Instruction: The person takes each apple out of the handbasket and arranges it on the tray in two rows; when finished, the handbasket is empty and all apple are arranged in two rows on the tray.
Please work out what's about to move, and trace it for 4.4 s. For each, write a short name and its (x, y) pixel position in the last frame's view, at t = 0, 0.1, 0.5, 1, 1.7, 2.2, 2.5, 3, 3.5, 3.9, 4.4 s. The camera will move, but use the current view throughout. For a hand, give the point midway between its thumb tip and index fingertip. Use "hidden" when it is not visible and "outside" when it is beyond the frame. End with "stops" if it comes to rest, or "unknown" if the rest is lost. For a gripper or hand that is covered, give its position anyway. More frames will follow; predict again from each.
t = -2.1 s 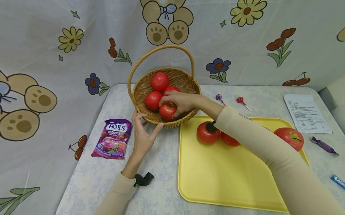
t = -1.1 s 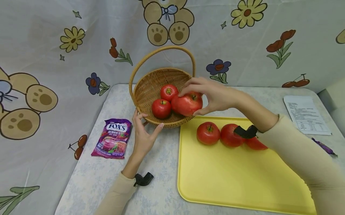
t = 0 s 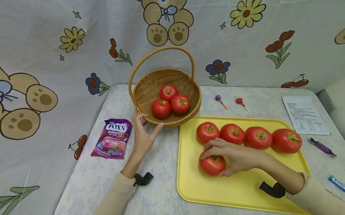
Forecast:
right hand: (214, 169) (214, 170) (212, 173) (211, 171) (209, 167) (206, 141) (196, 117) (179, 105) (177, 110) (179, 110) (178, 107)

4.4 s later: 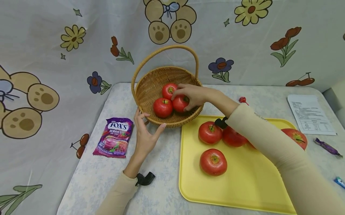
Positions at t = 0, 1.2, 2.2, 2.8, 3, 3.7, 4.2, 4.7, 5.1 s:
red apple: (181, 103) (203, 102) (236, 144) (243, 163) (242, 164) stops
right hand: (180, 106) (203, 108) (237, 150) (242, 169) (241, 170) (236, 169) (236, 166) (223, 136) (203, 122)

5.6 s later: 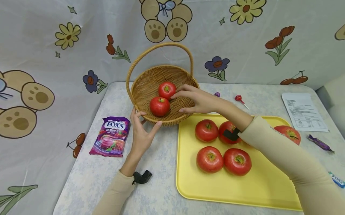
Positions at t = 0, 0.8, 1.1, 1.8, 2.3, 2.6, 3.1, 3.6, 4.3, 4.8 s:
red apple: (160, 106) (159, 106) (159, 107) (159, 107) (160, 107) (161, 105) (171, 100) (187, 97) (232, 119) (256, 139)
right hand: (178, 106) (158, 103) (158, 107) (158, 110) (159, 110) (160, 108) (170, 104) (188, 102) (236, 127) (258, 148)

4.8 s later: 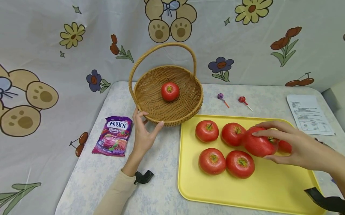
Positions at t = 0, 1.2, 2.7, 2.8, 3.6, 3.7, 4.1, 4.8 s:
red apple: (260, 142) (272, 164) (264, 163) stops
right hand: (263, 151) (270, 172) (269, 167) (263, 160) (211, 121) (205, 115) (185, 96) (169, 92)

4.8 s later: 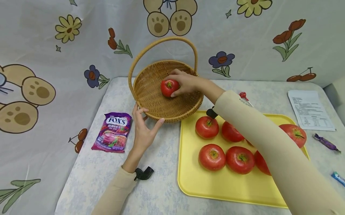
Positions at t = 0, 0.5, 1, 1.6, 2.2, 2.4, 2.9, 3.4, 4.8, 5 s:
red apple: (170, 88) (170, 89) (169, 90) (170, 90) (180, 88) (191, 90) (220, 97) (255, 118) (306, 163) (305, 164)
right hand: (169, 88) (169, 91) (169, 92) (170, 92) (180, 90) (192, 92) (224, 102) (259, 124) (308, 166) (307, 168)

